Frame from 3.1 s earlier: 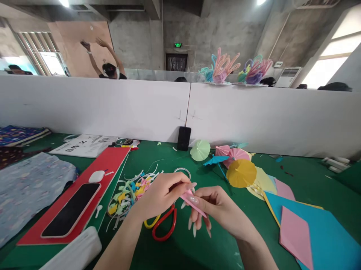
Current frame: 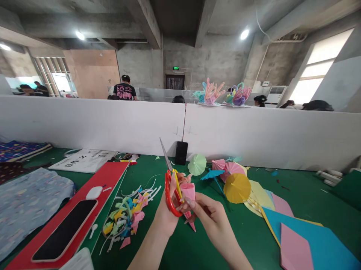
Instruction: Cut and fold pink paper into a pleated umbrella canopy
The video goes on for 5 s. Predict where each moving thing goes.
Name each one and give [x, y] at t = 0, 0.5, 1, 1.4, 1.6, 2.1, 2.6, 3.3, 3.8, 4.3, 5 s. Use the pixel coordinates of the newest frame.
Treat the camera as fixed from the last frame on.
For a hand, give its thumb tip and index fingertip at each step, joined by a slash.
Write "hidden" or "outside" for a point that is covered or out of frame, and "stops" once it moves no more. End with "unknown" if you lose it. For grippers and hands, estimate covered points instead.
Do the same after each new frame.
scissors with red and yellow handles: [171, 178] [161, 176] [162, 178] [144, 178] [142, 183] [157, 193] [171, 200] [176, 203] [178, 203] [183, 205] [185, 207]
folded pink paper wedge: [188, 194] [176, 190] [178, 193] [182, 190] [191, 182] [194, 176] [196, 177] [198, 178] [200, 178] [205, 179] [207, 179]
left hand: [177, 176]/[186, 178] [172, 174]/[174, 172] [171, 172]/[171, 172] [162, 173]/[157, 167] [155, 184]/[153, 171] [160, 198]/[163, 191] [175, 203]/[178, 198] [178, 207]/[181, 211] [179, 208]/[182, 211] [180, 214]/[184, 214] [181, 216]/[185, 218]
right hand: [187, 200]/[179, 207] [172, 195]/[167, 198] [172, 198]/[167, 201] [175, 196]/[170, 200] [186, 188]/[179, 188] [194, 181]/[189, 178] [197, 183]/[191, 184] [198, 187]/[193, 188] [200, 188]/[194, 187] [205, 189]/[198, 188] [207, 191]/[199, 188]

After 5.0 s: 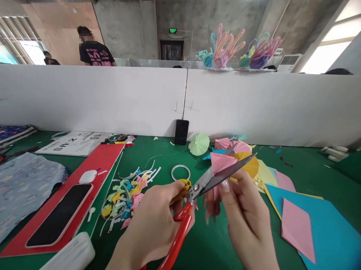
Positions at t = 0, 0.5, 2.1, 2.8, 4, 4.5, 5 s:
scissors with red and yellow handles: [189, 200] [189, 199] [192, 186] [158, 158] [149, 162] [151, 166] [162, 178]
folded pink paper wedge: [221, 167] [220, 166] [222, 158] [162, 129] [175, 182] [182, 171] [185, 173]
left hand: [184, 207]/[189, 211] [181, 208]/[188, 209] [202, 219]/[201, 171] [175, 164]/[169, 156] [162, 160]/[161, 164] [165, 165]/[161, 166] [178, 182]/[178, 175]
right hand: [221, 182]/[210, 179] [222, 183]/[212, 184] [222, 173]/[219, 178] [146, 216]/[146, 199] [174, 176]/[180, 173] [177, 166]/[178, 165] [198, 162]/[190, 166]

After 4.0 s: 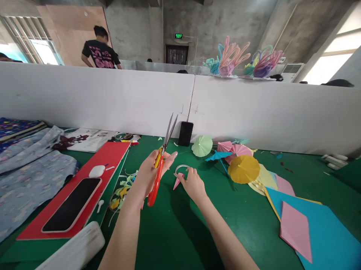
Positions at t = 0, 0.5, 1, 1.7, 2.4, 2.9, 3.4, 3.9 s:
scissors with red and yellow handles: [161, 157] [163, 161] [173, 171] [168, 169] [178, 173] [167, 169] [159, 167] [160, 167]
folded pink paper wedge: [179, 180] [187, 169] [195, 167] [197, 169] [204, 178] [199, 173] [185, 162] [188, 168]
left hand: [172, 156]/[171, 160] [176, 161]/[172, 161] [188, 176]/[187, 170] [184, 169]/[186, 172] [199, 178]/[194, 172] [183, 161]/[186, 175] [182, 164]/[183, 160] [178, 165]/[179, 164]
right hand: [179, 174]/[184, 172] [182, 164]/[183, 164] [207, 158]/[200, 162] [205, 168]/[202, 168] [189, 182]/[189, 183] [199, 178]/[193, 167] [200, 185]/[182, 163] [191, 181]/[186, 164]

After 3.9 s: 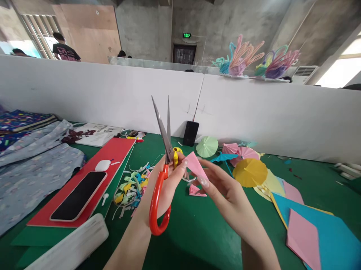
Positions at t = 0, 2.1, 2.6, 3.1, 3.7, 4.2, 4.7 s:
scissors with red and yellow handles: [168, 164] [179, 181] [181, 182] [189, 186] [192, 187] [195, 188] [196, 189]
folded pink paper wedge: [196, 167] [227, 153] [227, 154] [224, 155] [229, 156] [232, 156] [236, 156]
left hand: [186, 163]/[186, 162] [185, 193]/[182, 193] [189, 187]/[185, 187] [196, 193]/[195, 193] [200, 193]/[203, 189] [196, 188]/[198, 196] [201, 195]/[199, 196]
right hand: [199, 180]/[194, 163] [226, 167]/[222, 164] [227, 168]/[223, 167] [223, 168]/[221, 171] [222, 171]/[220, 172] [225, 172]/[224, 174] [230, 174]/[228, 175]

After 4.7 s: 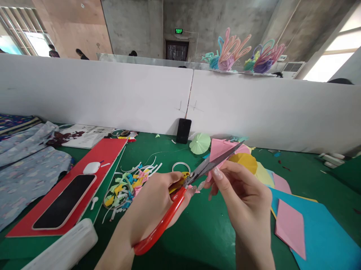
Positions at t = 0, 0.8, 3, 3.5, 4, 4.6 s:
scissors with red and yellow handles: [184, 187] [184, 191] [161, 160] [150, 161] [153, 166] [163, 177]
folded pink paper wedge: [220, 152] [224, 155] [214, 157] [176, 172] [209, 153] [213, 156]
left hand: [189, 194]/[187, 194] [190, 197]/[189, 193] [171, 152]/[182, 158] [163, 145]/[173, 146] [167, 166]/[166, 162] unknown
right hand: [214, 171]/[212, 172] [217, 174]/[214, 175] [210, 176]/[203, 175] [172, 186]/[168, 188] [206, 167]/[202, 165] [206, 173]/[202, 173]

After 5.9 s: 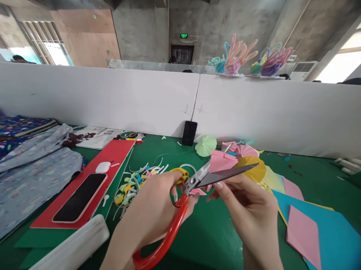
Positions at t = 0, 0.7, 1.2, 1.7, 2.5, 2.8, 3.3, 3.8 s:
scissors with red and yellow handles: [187, 191] [184, 194] [187, 195] [190, 198] [193, 198] [193, 199] stops
folded pink paper wedge: [221, 164] [219, 167] [224, 168] [230, 170] [233, 169] [233, 169] [231, 171] [232, 175]
left hand: [193, 196]/[185, 199] [191, 200]/[188, 206] [195, 196]/[189, 205] [197, 199]/[188, 208] [197, 200]/[193, 207] [197, 201]/[194, 210] [197, 207]/[195, 211] [202, 210]/[195, 218]
right hand: [213, 182]/[212, 187] [221, 186]/[216, 184] [225, 184]/[218, 187] [229, 188]/[224, 189] [233, 188]/[228, 189] [231, 187]/[226, 188] [232, 189]/[226, 187] [233, 193]/[223, 192]

